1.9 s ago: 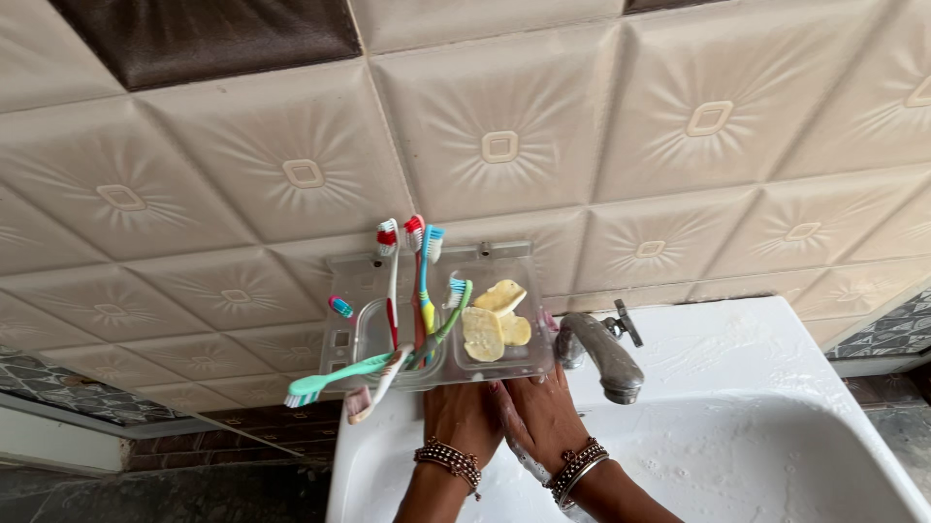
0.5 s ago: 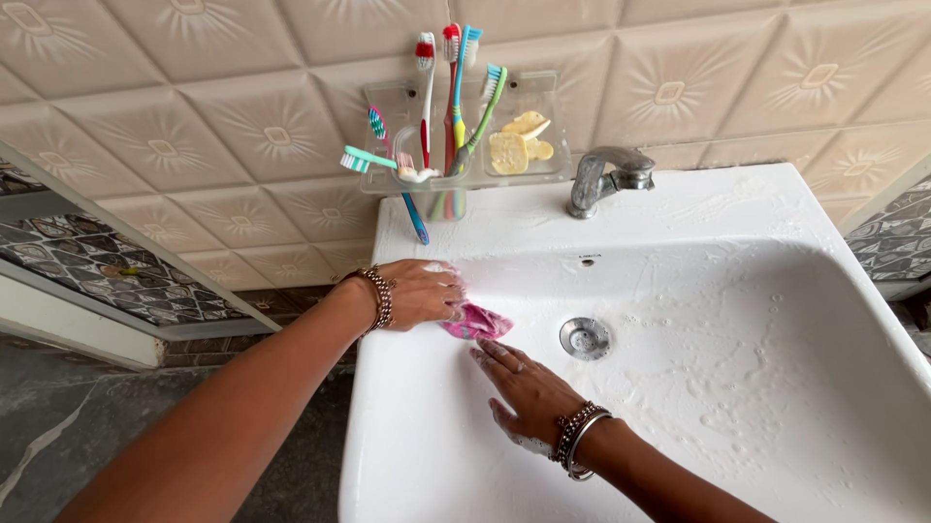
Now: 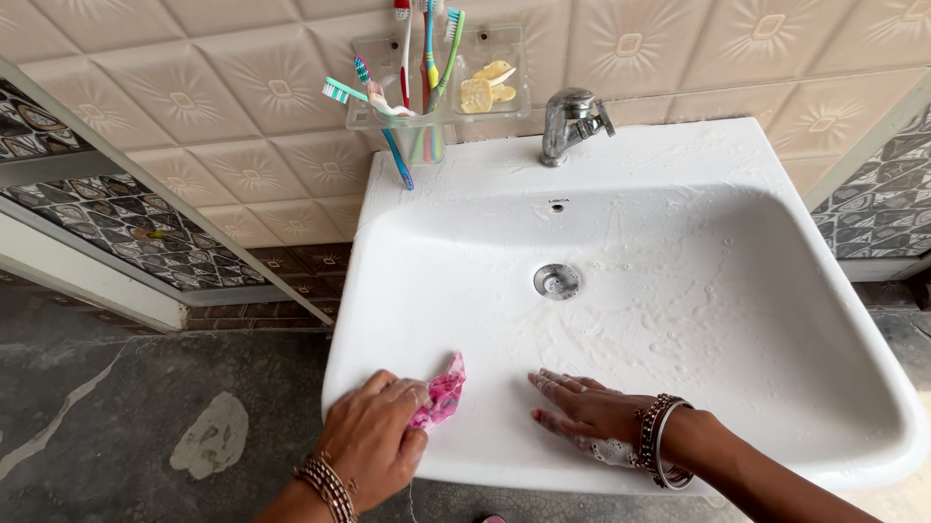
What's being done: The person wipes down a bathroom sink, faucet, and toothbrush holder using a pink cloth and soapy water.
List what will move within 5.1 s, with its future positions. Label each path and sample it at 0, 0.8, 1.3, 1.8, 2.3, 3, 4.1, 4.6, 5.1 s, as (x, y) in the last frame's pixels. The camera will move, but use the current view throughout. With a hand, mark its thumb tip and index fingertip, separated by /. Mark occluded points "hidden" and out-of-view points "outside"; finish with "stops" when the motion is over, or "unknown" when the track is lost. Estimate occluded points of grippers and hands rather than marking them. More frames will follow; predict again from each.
pink cloth: (439, 395) (446, 344) (683, 321) (417, 252) (665, 234) (671, 249) (567, 404) (540, 394) (476, 289)
left hand: (417, 422)/(419, 395) (442, 392)/(438, 345) (769, 361)/(707, 309) (465, 277)/(423, 233) (747, 307)/(694, 260) (731, 319)/(687, 267) (567, 428)/(572, 386) (531, 413)/(526, 383) (497, 324)/(496, 281)
right hand: (538, 419)/(533, 379) (666, 400)/(634, 364) (695, 299)/(656, 271) (705, 274)/(676, 262) (704, 255)/(679, 226) (706, 262)/(679, 235) (705, 296)/(689, 271) (590, 415)/(574, 370) (612, 417)/(599, 369)

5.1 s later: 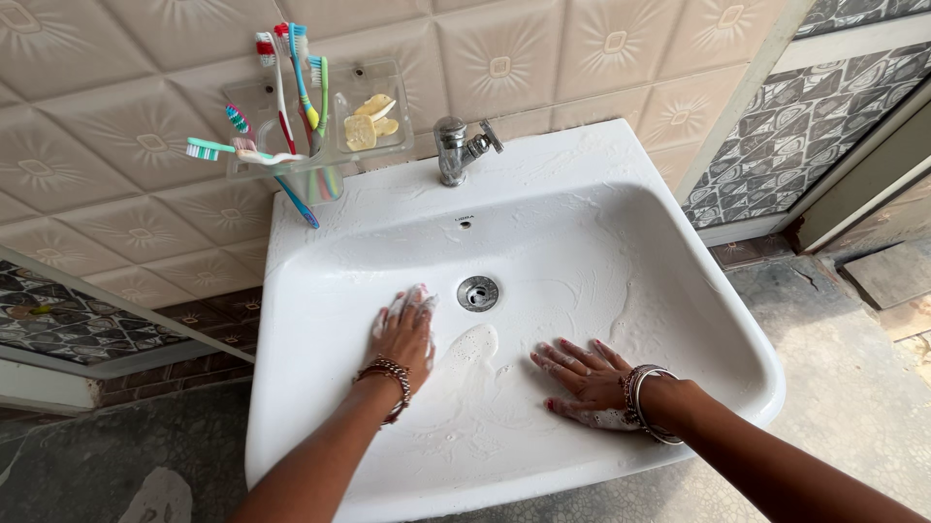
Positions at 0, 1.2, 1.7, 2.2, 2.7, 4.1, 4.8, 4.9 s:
pink cloth: (409, 307) (610, 272) (617, 252) (458, 388) (579, 372) (693, 247) (645, 211) (627, 194)
left hand: (434, 337)/(428, 295) (632, 288)/(596, 250) (658, 288)/(623, 248) (459, 436)/(446, 410) (635, 427)/(599, 388) (709, 261)/(686, 231) (661, 223)/(664, 181) (634, 199)/(635, 164)
right hand: (551, 407)/(537, 363) (703, 293)/(653, 229) (674, 273)/(652, 220) (603, 414)/(578, 378) (602, 362)/(584, 354) (749, 234)/(698, 225) (656, 244)/(645, 220) (641, 225)/(632, 193)

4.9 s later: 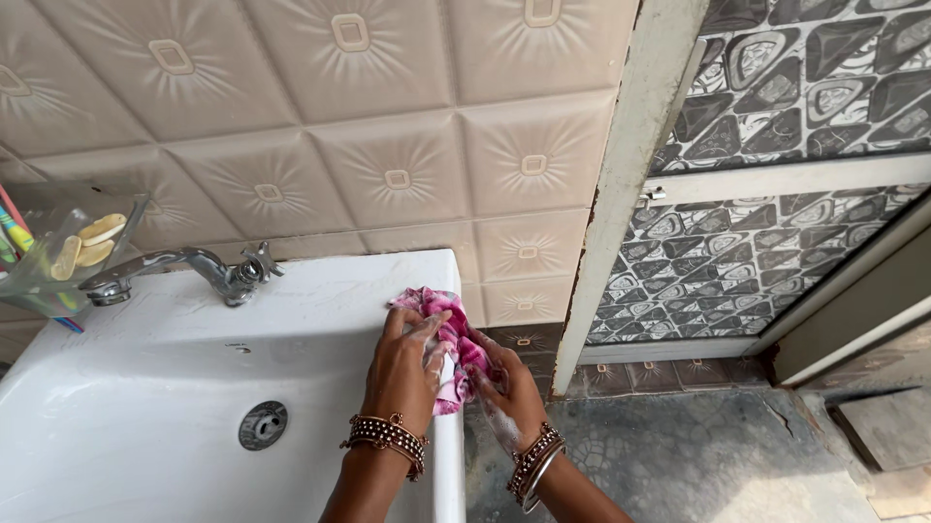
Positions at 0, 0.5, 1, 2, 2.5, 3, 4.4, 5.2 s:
pink cloth: (449, 343) (449, 290) (351, 286) (473, 437) outside outside outside outside
left hand: (436, 359)/(447, 316) (455, 286)/(432, 258) (331, 295)/(309, 269) (473, 446)/(476, 418) outside outside outside outside
right hand: (476, 374)/(475, 333) (460, 328)/(469, 291) (386, 299)/(361, 296) (479, 471)/(480, 429) outside outside outside outside

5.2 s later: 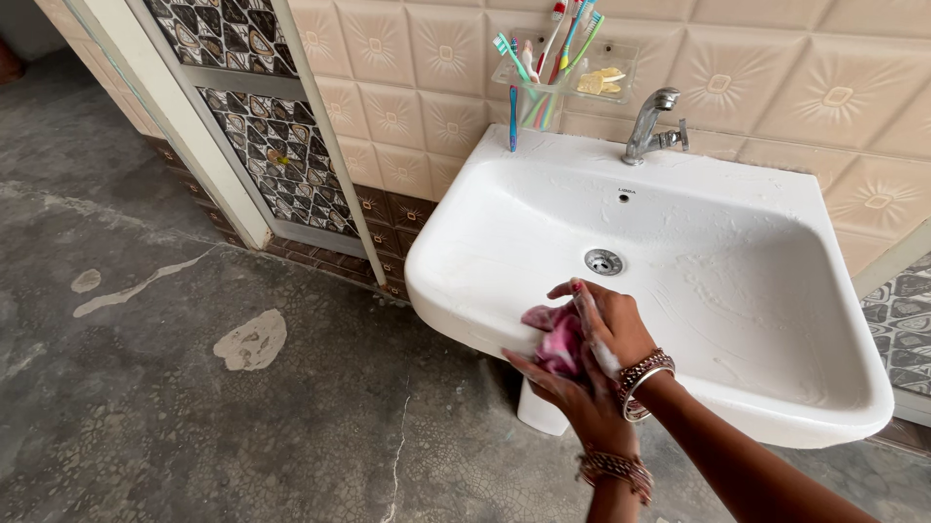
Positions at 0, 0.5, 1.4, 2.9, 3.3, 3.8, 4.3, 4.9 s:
pink cloth: (561, 341) (472, 330) (440, 276) (495, 220) (504, 196) (511, 198) (495, 203) (497, 173)
left hand: (583, 335)/(503, 347) (449, 317)/(405, 324) (453, 270)/(430, 245) (488, 230)/(490, 244) (506, 210)/(502, 167) (509, 174)/(522, 160) (484, 205)/(486, 186) (501, 202)/(495, 165)
right hand: (580, 283)/(557, 300) (494, 358)/(499, 308) (411, 323)/(449, 311) (471, 239)/(509, 224) (474, 235)/(526, 227) (522, 209)/(538, 186) (500, 201)/(514, 182) (530, 198)/(535, 188)

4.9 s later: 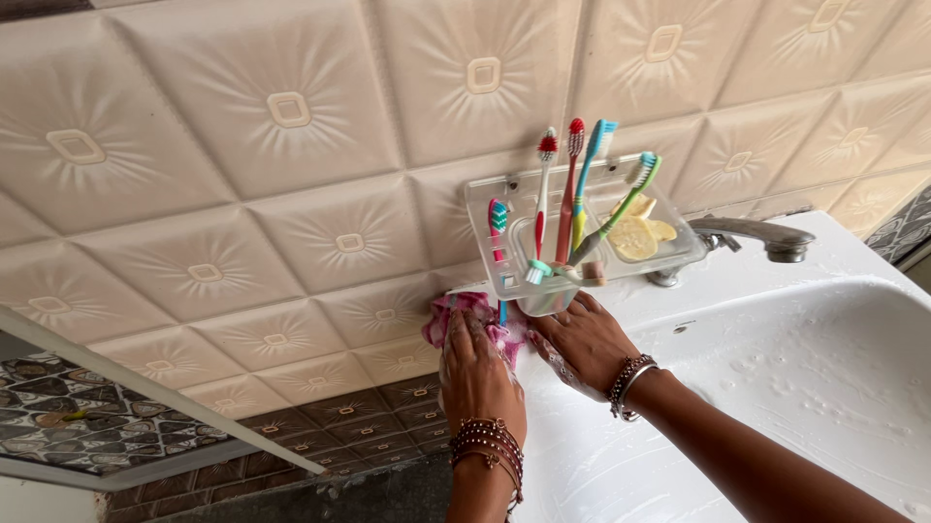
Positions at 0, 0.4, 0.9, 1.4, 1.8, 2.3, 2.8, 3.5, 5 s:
pink cloth: (477, 323) (580, 322) (575, 300) (582, 313) (591, 312) (590, 364) (675, 351) (545, 394) (617, 484)
left hand: (510, 367)/(467, 311) (625, 315)/(578, 270) (565, 311)/(549, 273) (595, 334)/(584, 289) (573, 383)/(603, 324) (535, 390)/(592, 381) (685, 396)/(719, 347) (521, 442)/(561, 389) (645, 479)/(604, 406)
right hand: (544, 342)/(529, 313) (673, 340)/(664, 302) (724, 350)/(701, 286) (662, 339)/(658, 281) (701, 321)/(680, 279) (736, 329)/(726, 275) (744, 321)/(711, 274) (735, 350)/(728, 280) (768, 448)/(725, 386)

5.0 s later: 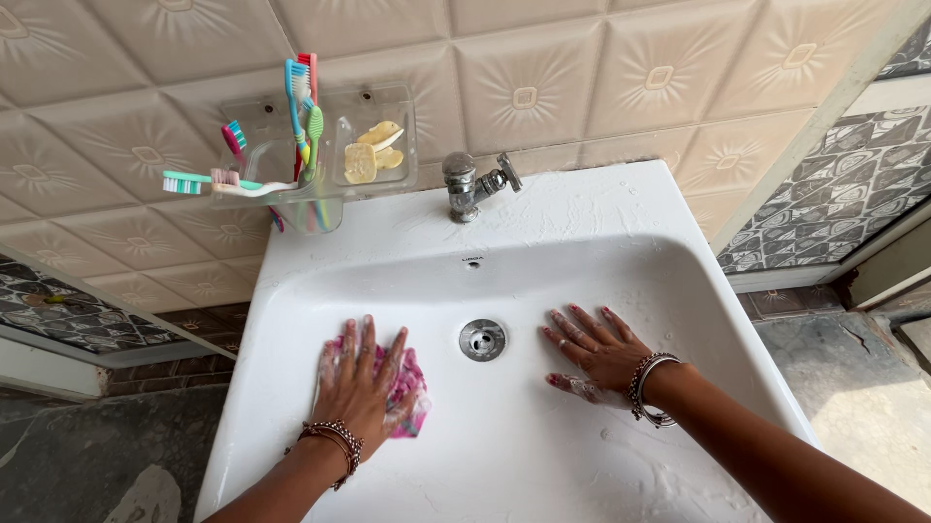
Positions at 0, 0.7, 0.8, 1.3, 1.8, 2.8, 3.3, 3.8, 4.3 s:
pink cloth: (390, 389) (397, 366) (394, 368) (372, 339) (383, 352) (365, 328) (494, 404) (490, 400) (423, 412)
left hand: (418, 390)/(402, 325) (389, 373)/(401, 346) (385, 399)/(386, 362) (418, 364)/(393, 312) (416, 398)/(418, 342) (404, 359)/(397, 316) (497, 455)/(511, 392) (537, 425)/(517, 372) (456, 450)/(447, 392)
right hand: (552, 382)/(547, 325) (533, 356)/(539, 304) (531, 358)/(537, 305) (532, 359)/(534, 309) (567, 375)/(547, 325) (485, 436)/(496, 372) (535, 431)/(526, 382) (621, 476)/(608, 417) (655, 465)/(622, 419)

